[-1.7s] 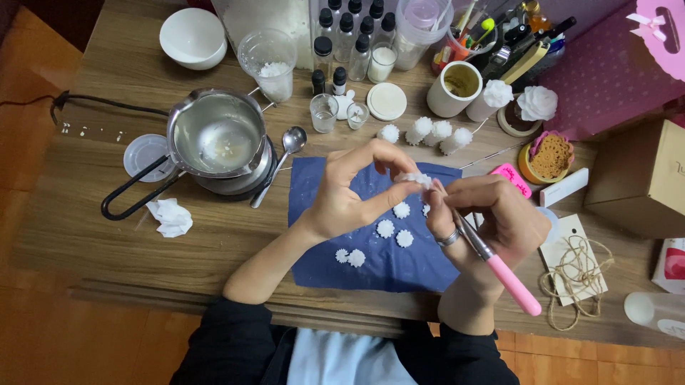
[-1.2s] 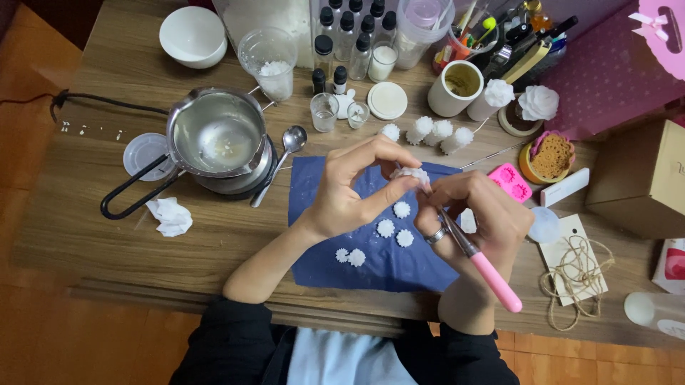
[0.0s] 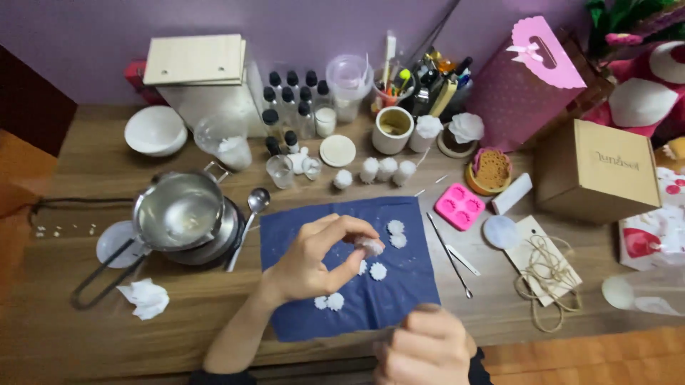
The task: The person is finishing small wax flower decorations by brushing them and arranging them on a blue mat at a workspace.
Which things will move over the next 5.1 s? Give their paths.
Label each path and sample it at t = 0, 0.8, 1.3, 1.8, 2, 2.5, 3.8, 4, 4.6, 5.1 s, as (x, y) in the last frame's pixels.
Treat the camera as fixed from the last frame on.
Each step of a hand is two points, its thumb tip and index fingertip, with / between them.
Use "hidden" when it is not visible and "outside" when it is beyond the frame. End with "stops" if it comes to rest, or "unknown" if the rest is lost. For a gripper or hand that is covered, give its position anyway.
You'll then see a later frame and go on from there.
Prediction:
pink-handled makeup brush: (417, 278) (429, 274) (411, 266) (420, 273) (415, 282) (424, 275) (426, 268) (431, 273) (415, 276) (430, 272)
white wax flower: (370, 245) (336, 223) (319, 214) (322, 221) (324, 224) (343, 227) (345, 223) (344, 229) (344, 234) (355, 230)
left hand: (362, 248)/(373, 238) (347, 229)/(346, 209) (329, 217)/(319, 214) (332, 226)/(333, 212) (336, 230)/(338, 218) (353, 232)/(356, 216) (361, 242)/(350, 207) (364, 246)/(348, 216) (367, 245)/(354, 210) (360, 237)/(365, 214)
right hand: (377, 342)/(407, 375) (382, 249)/(376, 233) (372, 226)/(374, 223) (370, 230)/(378, 230) (375, 229)/(379, 230) (373, 250)/(380, 240) (376, 231)/(385, 232) (379, 234)/(390, 233) (364, 250)/(372, 247) (377, 239)/(391, 236)

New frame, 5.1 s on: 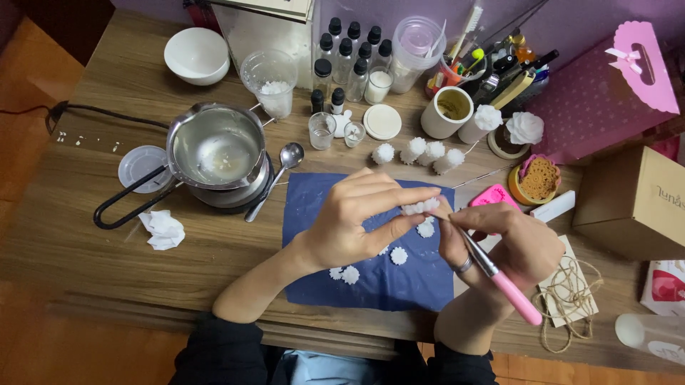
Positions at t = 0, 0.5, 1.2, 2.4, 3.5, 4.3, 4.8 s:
pink-handled makeup brush: (491, 269) (473, 265) (507, 264) (501, 278) (494, 286) (494, 284) (491, 293)
white wax flower: (421, 206) (419, 193) (431, 220) (421, 221) (422, 226) (420, 234) (421, 232)
left hand: (423, 215)/(437, 192) (409, 201)/(436, 182) (430, 247)/(438, 201) (426, 233)/(432, 208) (429, 235)/(438, 213) (426, 257)/(435, 220) (422, 242)/(435, 218)
right hand: (436, 221)/(454, 221) (425, 222)/(435, 220) (458, 222)/(480, 219) (454, 227)/(472, 230) (447, 233)/(457, 233) (455, 233)/(459, 232) (434, 255)/(443, 246)

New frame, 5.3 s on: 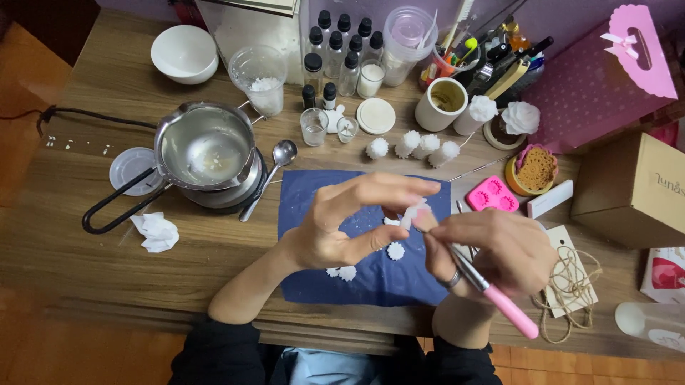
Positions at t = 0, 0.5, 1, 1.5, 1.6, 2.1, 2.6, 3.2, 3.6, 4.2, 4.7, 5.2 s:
pink-handled makeup brush: (479, 281) (493, 292) (498, 271) (474, 265) (471, 260) (365, 219) (367, 299) (363, 311) (365, 299) (373, 304) (427, 285) (419, 188)
white wax flower: (413, 214) (415, 234) (419, 233) (400, 202) (394, 200) (337, 212) (322, 256) (319, 258) (321, 252) (319, 263) (327, 246) (354, 191)
white wax flower: (347, 273) (347, 273) (347, 273) (347, 273) (347, 273) (347, 273) (347, 273) (347, 273) (347, 273) (356, 274) (362, 269) (362, 269)
left hand: (406, 235)/(417, 203) (418, 247)/(426, 222) (412, 234)/(423, 221) (410, 215)/(419, 180) (407, 210)/(415, 191) (344, 215)/(343, 194) (328, 254)/(331, 248) (318, 255)/(324, 250) (322, 256)/(327, 246) (317, 259)/(330, 252) (340, 253)/(331, 241) (362, 201)/(360, 183)
right hand: (429, 232)/(439, 230) (445, 249)/(458, 242) (449, 216)/(464, 219) (420, 227)/(429, 218) (418, 220)/(422, 215) (350, 207)/(354, 198) (345, 294)/(353, 283) (337, 312)/(349, 296) (343, 301)/(353, 287) (362, 298)/(361, 293) (408, 268)/(408, 253) (378, 188)/(380, 192)

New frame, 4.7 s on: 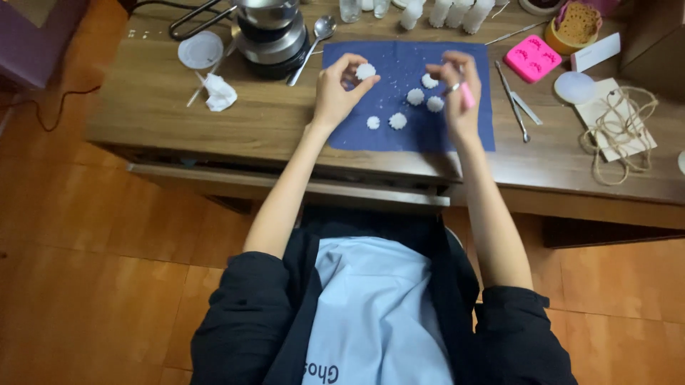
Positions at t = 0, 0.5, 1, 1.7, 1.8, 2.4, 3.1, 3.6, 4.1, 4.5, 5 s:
pink-handled makeup brush: (462, 88) (450, 8) (426, 58) (428, 62) (425, 66) (425, 62) (421, 61) (422, 59) (426, 66) (424, 66) (423, 59)
white wax flower: (365, 72) (388, 30) (388, 36) (393, 42) (393, 42) (389, 33) stops
left hand: (378, 77)/(368, 66) (395, 41)/(393, 19) (391, 44)/(397, 24) (396, 46)/(406, 27) (396, 47)/(405, 27) (396, 45)/(392, 12) (395, 50)/(398, 23) (395, 40)/(398, 15) (396, 41)/(401, 16) (397, 44)/(401, 19) (392, 44)/(403, 22)
right hand: (442, 66)/(442, 60) (410, 15)/(412, 25) (405, 38)/(412, 36) (406, 48)/(409, 50) (403, 53)/(405, 55) (401, 49)/(403, 53) (403, 49)/(405, 55) (407, 46)/(407, 48) (408, 47)/(409, 50) (406, 46)/(408, 53) (405, 41)/(404, 46)

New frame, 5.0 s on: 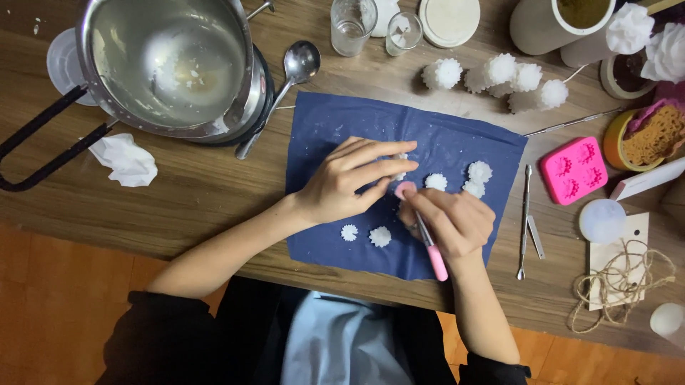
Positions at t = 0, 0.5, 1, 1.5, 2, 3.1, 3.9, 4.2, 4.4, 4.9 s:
pink-handled makeup brush: (427, 238) (429, 226) (425, 225) (424, 224) (429, 227) (431, 231) (430, 237) (429, 228) (432, 233) (430, 251)
white wax flower: (398, 168) (397, 175) (391, 174) (399, 171) (397, 174) (402, 177) (398, 178) (402, 184) stops
left hand: (393, 174)/(416, 167) (390, 176)/(414, 171) (393, 174)/(415, 165) (398, 177)/(419, 162) (398, 177)/(411, 165) (404, 186)/(414, 169) (399, 186)/(415, 171) (401, 191)/(417, 176) stops
right hand: (411, 192)/(408, 193) (414, 181)/(413, 185) (409, 187)/(408, 182) (409, 186)/(411, 180) (409, 182)/(411, 186) (411, 185)/(412, 187) (411, 194)/(413, 192) (412, 185)/(415, 184) (412, 188)/(414, 187) (412, 212)/(413, 210)

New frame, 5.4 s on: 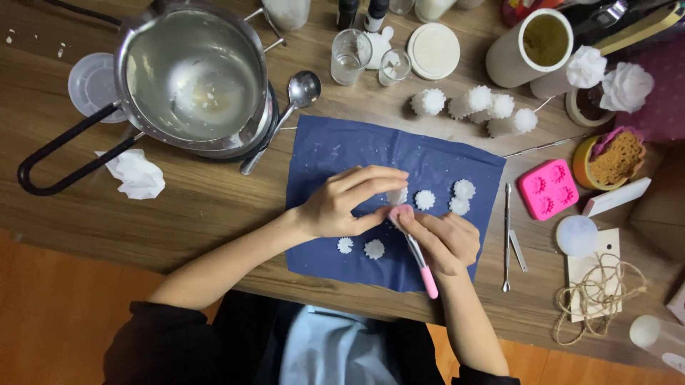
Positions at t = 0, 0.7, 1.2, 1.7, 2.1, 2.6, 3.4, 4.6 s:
pink-handled makeup brush: (417, 256) (421, 259) (419, 249) (428, 260) (425, 256) (426, 253) (429, 248) (462, 229)
right hand: (404, 217)/(401, 217) (404, 223)/(403, 215) (410, 206)/(403, 201) (400, 224)/(406, 214) (401, 222)/(410, 212) (409, 214)/(412, 213) (407, 208)/(411, 207) (440, 182)/(426, 184)

